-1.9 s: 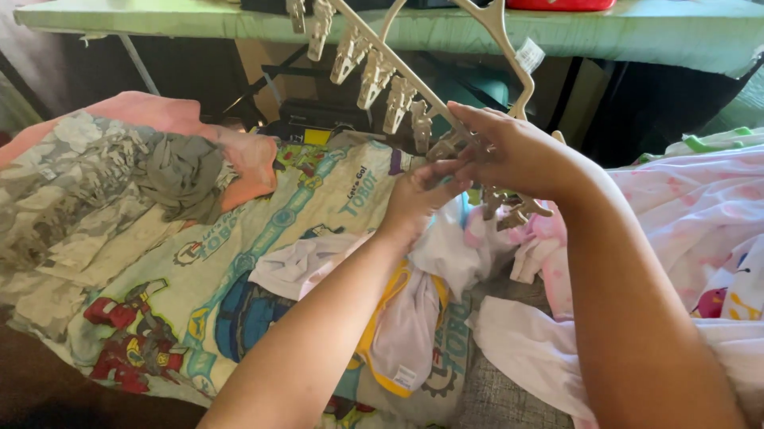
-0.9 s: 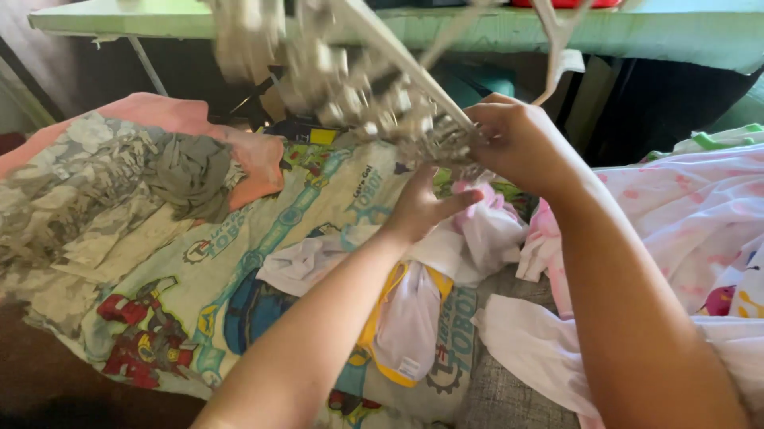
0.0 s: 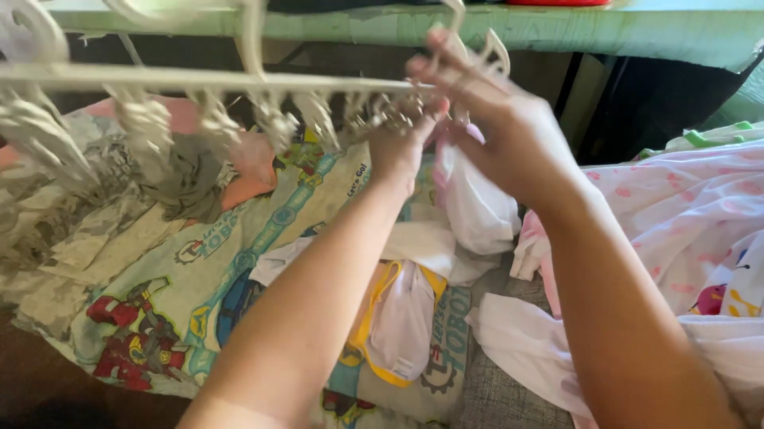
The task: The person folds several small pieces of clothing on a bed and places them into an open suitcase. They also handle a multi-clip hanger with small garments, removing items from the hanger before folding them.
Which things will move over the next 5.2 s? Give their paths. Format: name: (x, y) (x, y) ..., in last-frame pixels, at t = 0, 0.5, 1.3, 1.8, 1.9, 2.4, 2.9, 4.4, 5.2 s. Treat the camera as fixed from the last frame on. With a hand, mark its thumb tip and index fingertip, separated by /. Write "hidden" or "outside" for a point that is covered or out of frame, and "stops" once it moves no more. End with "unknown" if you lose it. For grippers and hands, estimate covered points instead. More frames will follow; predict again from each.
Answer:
beige multi-clip hanger: (239, 83) (252, 95) (266, 104) (325, 163) (343, 167) (352, 178) (250, 129) (96, 190) (96, 190)
white camisole with pink trim: (475, 197) (464, 201) (441, 253) stops
left hand: (440, 110)/(423, 95) (426, 92)/(423, 82) (429, 93)/(444, 98) (351, 216)/(361, 208) (287, 228)/(294, 215) (171, 154)/(203, 175) (92, 160)/(114, 169) (306, 278)/(308, 257) (263, 261)/(312, 261)
right hand: (450, 126)/(431, 59) (478, 97)/(465, 85) (480, 98)/(480, 61) (453, 139)/(436, 149) (460, 141)/(444, 151) (466, 150)/(450, 160) (422, 193)/(412, 182) (363, 271)/(380, 228) (444, 247)/(435, 239)

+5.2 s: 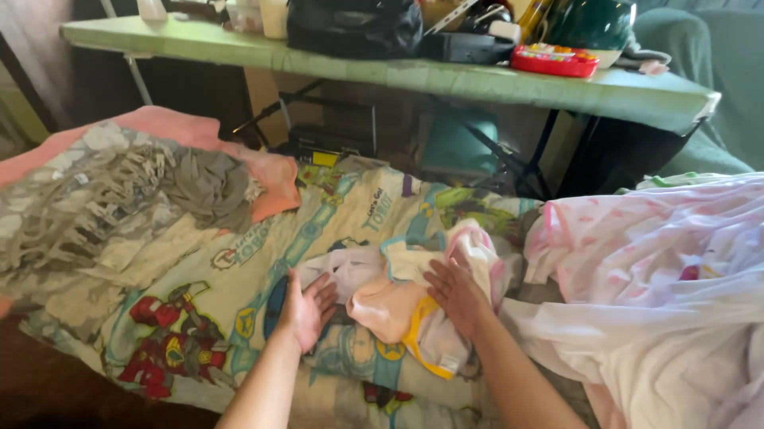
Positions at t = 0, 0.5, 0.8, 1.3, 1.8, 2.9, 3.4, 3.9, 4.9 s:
white camisole with pink trim: (477, 256) (477, 256) (477, 256) (477, 256) (477, 256) (477, 256) (468, 266) (428, 256) (370, 273)
bunch of small pastel garments: (388, 298) (388, 298) (388, 298) (388, 298) (388, 298) (388, 298) (399, 298) (388, 318) (376, 319)
left hand: (288, 276)/(329, 278) (319, 284)/(334, 285) (322, 289)/(333, 285) (320, 286)/(334, 285) (292, 275)/(328, 280) (279, 279)/(321, 264) (404, 330)/(393, 285) (406, 325)/(365, 273) (377, 302)/(368, 279)
right hand: (455, 267)/(444, 261) (445, 276)/(453, 258) (445, 276)/(451, 257) (446, 274)/(452, 255) (450, 268)/(442, 260) (465, 257)/(440, 252) (464, 252)/(484, 233) (419, 288)/(433, 256) (406, 285)/(382, 305)

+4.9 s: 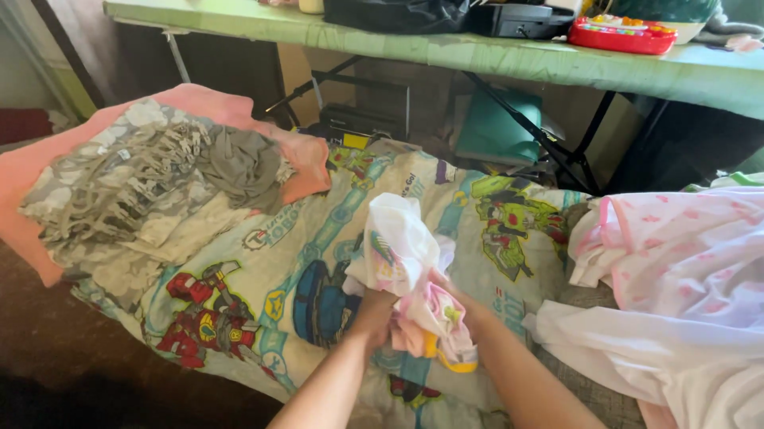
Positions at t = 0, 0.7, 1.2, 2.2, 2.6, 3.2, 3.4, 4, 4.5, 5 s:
white camisole with pink trim: (403, 256) (408, 255) (266, 154) (318, 218) (427, 239) (431, 265) (446, 272) (451, 273) (422, 279) (433, 273)
bunch of small pastel garments: (406, 304) (412, 308) (268, 195) (226, 204) stops
left hand: (407, 286)/(398, 262) (422, 280)/(417, 266) (281, 194)/(263, 176) (296, 200)/(291, 194) (376, 211)/(376, 201) (331, 249)/(323, 241) (371, 261)/(357, 256) (402, 266)/(410, 263) (366, 254)/(351, 226) (327, 211)/(337, 209)
right hand: (438, 271)/(411, 289) (455, 245)/(408, 263) (478, 262)/(461, 265) (471, 262)/(462, 259) (442, 262)/(440, 245) (519, 223)/(508, 218) (511, 234)/(511, 210) (513, 239)/(517, 215) (503, 243)/(504, 217) (547, 193)/(544, 189)

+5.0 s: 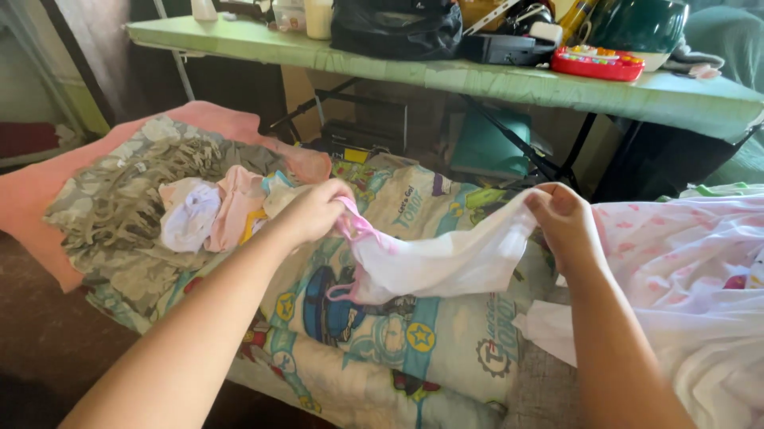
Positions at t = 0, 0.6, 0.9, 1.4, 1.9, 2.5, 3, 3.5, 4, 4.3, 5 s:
white camisole with pink trim: (436, 260) (409, 268) (413, 273) (410, 269) (414, 275) (416, 272) (417, 275) (417, 275) (417, 275) (408, 280) (417, 262)
left hand: (342, 208)/(351, 206) (328, 206)/(314, 187) (361, 298)/(347, 295) (365, 300)/(365, 289) (363, 305)/(365, 304) (395, 288)/(396, 276) (398, 291)/(377, 265) (402, 256)/(396, 236) (396, 300)/(390, 277) (361, 327)/(372, 316) (370, 250)/(363, 254)
right hand: (532, 194)/(529, 191) (489, 205)/(491, 208) (476, 290)/(496, 287) (476, 283)/(488, 277) (483, 313)/(494, 266) (423, 309)/(423, 279) (432, 294)/(460, 267) (438, 262)/(446, 240) (443, 282)/(448, 267) (445, 348)/(431, 323) (485, 269)/(488, 270)

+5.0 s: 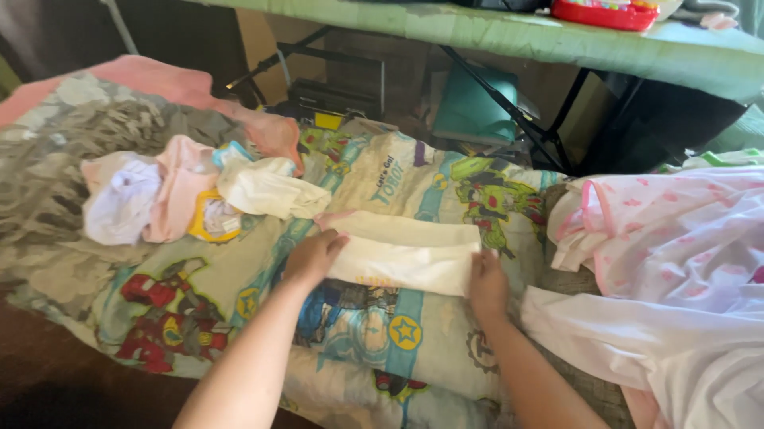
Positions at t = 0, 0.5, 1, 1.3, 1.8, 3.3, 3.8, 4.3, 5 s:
left hand: (346, 240)/(338, 244) (346, 239)/(339, 243) (396, 265)/(399, 261) (366, 246)/(372, 237) (372, 248)/(372, 232) (375, 232)/(381, 208) (357, 253)/(357, 247) (377, 241)/(377, 236) (337, 223)/(329, 222)
right hand: (476, 255)/(478, 255) (477, 261)/(488, 267) (429, 266)/(431, 249) (408, 284)/(422, 254) (430, 283)/(445, 256) (468, 243)/(465, 236) (468, 271)/(470, 263) (420, 265)/(426, 239) (467, 260)/(471, 248)

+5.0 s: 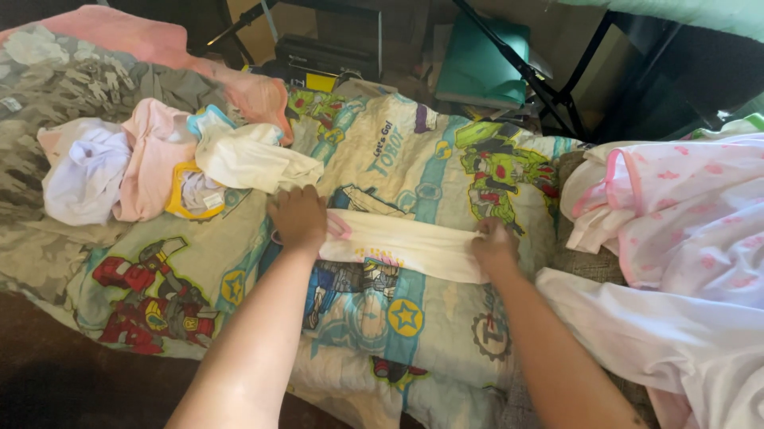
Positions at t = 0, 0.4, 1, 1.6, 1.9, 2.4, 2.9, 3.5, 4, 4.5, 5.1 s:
white camisole with pink trim: (400, 244) (397, 247) (401, 245) (400, 247) (402, 246) (414, 253) (404, 252) (417, 241) (361, 239) (361, 232) (372, 240)
left hand: (327, 199)/(318, 197) (423, 240)/(418, 217) (425, 242)/(421, 218) (423, 243)/(417, 216) (423, 242)/(418, 215) (419, 242)/(417, 217) (389, 240)/(372, 209) (393, 214)/(403, 205) (349, 220)/(340, 215) (325, 210)/(323, 199) (356, 233)/(359, 210)
right hand: (476, 238)/(481, 225) (492, 224)/(490, 220) (476, 228)/(482, 228) (490, 220)/(492, 227) (492, 219)/(502, 217) (444, 244)/(464, 216) (471, 243)/(479, 245) (441, 199)/(451, 188) (382, 237)/(376, 218) (359, 264)/(356, 231) (383, 252)/(402, 219)

